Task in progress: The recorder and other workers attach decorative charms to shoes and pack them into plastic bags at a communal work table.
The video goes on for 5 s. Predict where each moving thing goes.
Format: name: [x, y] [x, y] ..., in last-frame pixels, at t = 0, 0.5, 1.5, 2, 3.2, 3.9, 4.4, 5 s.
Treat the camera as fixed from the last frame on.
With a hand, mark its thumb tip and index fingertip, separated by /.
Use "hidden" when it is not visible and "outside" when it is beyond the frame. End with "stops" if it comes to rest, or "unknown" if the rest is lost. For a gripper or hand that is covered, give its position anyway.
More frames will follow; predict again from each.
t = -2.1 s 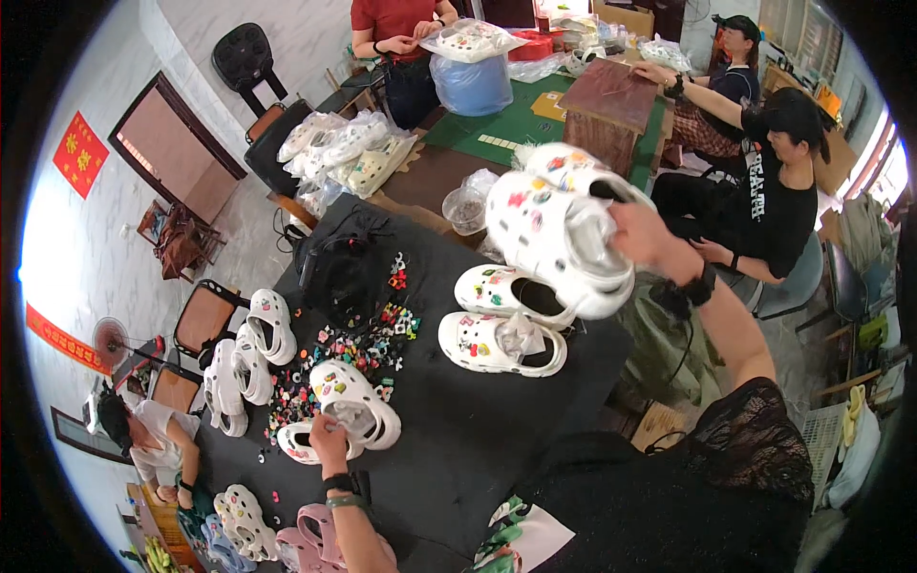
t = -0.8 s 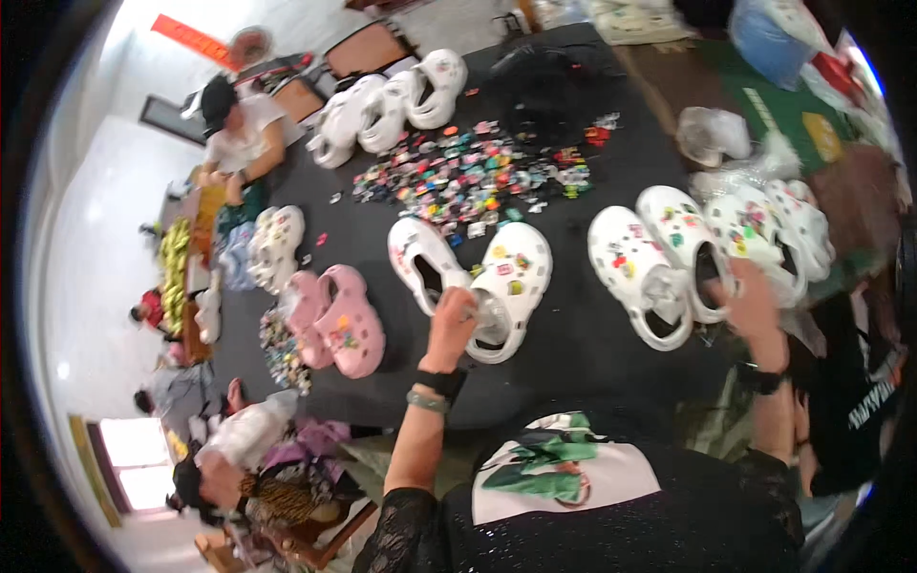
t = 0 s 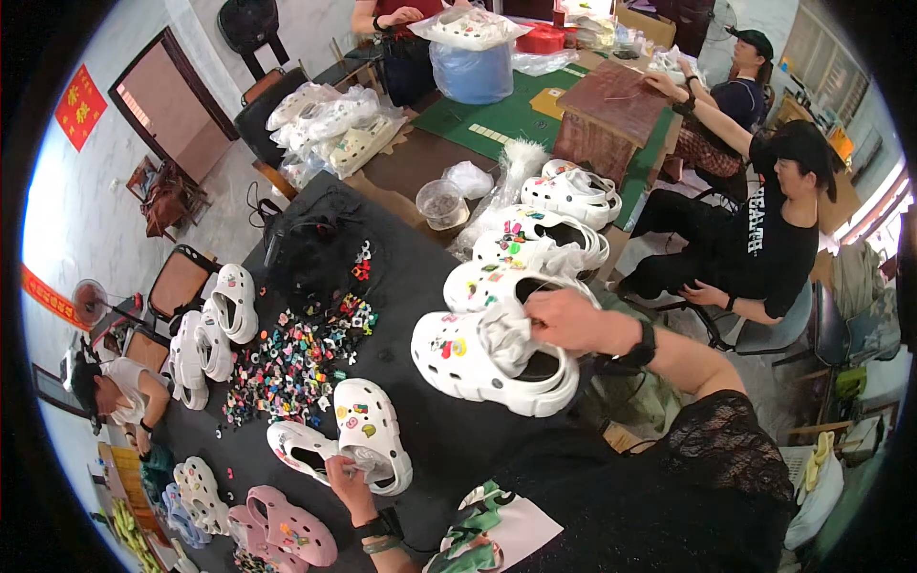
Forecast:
pair of white clogs with charms: [502, 337] [565, 157] [557, 164] [541, 191] stops
white clog with W charm: [302, 450] [304, 448] [303, 449] [308, 454] [303, 461] [303, 461] [321, 458] [328, 461]
white clog with charms and plastic stuffing: [371, 434] [371, 437] [371, 437] [366, 438] [340, 472] [343, 465] [385, 466] [397, 474]
pink clog with plastic stuffing: [261, 541] [261, 541] [261, 541] [261, 541] [259, 540] [289, 548] stops
left hand: [360, 470]/[349, 466] [358, 479]/[347, 473] [359, 479]/[347, 476] [367, 461]/[358, 456] [264, 527]/[251, 526] [323, 499]/[305, 487] [382, 495]/[373, 494] [370, 507]/[357, 489]
right hand: [530, 330]/[534, 321] [596, 161]/[595, 157] [567, 185]/[585, 167] [608, 159]/[606, 151] [393, 464]/[363, 446] [373, 463]/[345, 444] [435, 493]/[423, 450] [389, 425]/[388, 416]

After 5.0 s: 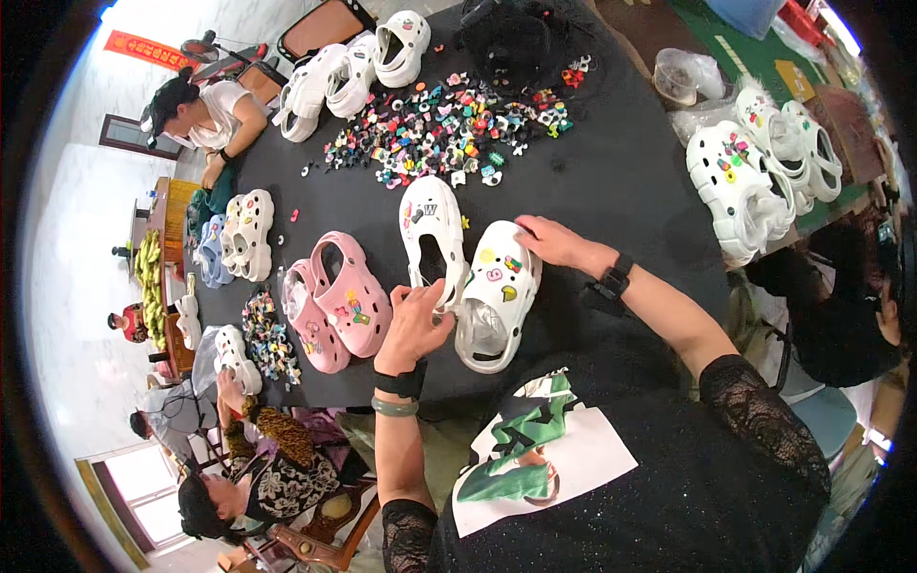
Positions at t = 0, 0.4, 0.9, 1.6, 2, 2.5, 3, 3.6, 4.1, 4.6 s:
white clog with W charm: [433, 241] [439, 271] [438, 269] [439, 272] [438, 272] [436, 269] [450, 260] [481, 274] [473, 278] [462, 281]
white clog with charms and plastic stuffing: [499, 294] [493, 313] [504, 329] stops
yellow star charm: [464, 222] [464, 222] [464, 222] [446, 225] [435, 227] hidden hidden hidden [506, 248] [556, 222]
left hand: [449, 314]/[446, 288] [435, 344]/[433, 320] [448, 333]/[440, 300] [459, 314]/[466, 299] [442, 299]/[450, 289] [469, 256]/[467, 252] [465, 246]/[481, 252] [503, 278]/[506, 277] [490, 268]/[501, 272] [458, 302]/[464, 302]
right hand: [519, 238]/[519, 229] [526, 258]/[525, 252] [511, 278]/[513, 267] [483, 214]/[482, 209] [442, 229]/[437, 224] [461, 244]/[438, 235] [477, 235]/[467, 231] [519, 249]/[507, 216] [517, 255]/[500, 235] [556, 226]/[554, 223]

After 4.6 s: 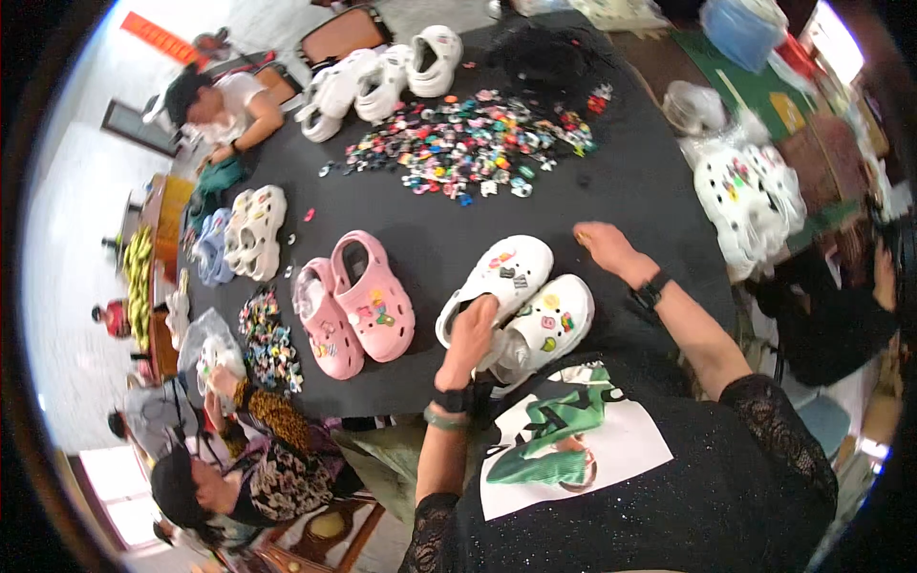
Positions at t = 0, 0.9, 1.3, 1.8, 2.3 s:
white clog with W charm: [496, 284] [506, 273] [523, 282] [527, 304] [545, 297]
white clog with charms and plastic stuffing: [542, 329] [567, 279] [582, 260] [583, 254] [592, 252]
left hand: [494, 303]/[496, 305] [506, 333]/[487, 301] [517, 350]/[513, 340] [523, 344]/[526, 346] [515, 334]/[522, 335]
right hand: [581, 238]/[578, 236] [574, 230]/[570, 227] [557, 320]/[587, 301] [566, 315]/[585, 293] [581, 288]/[590, 279]

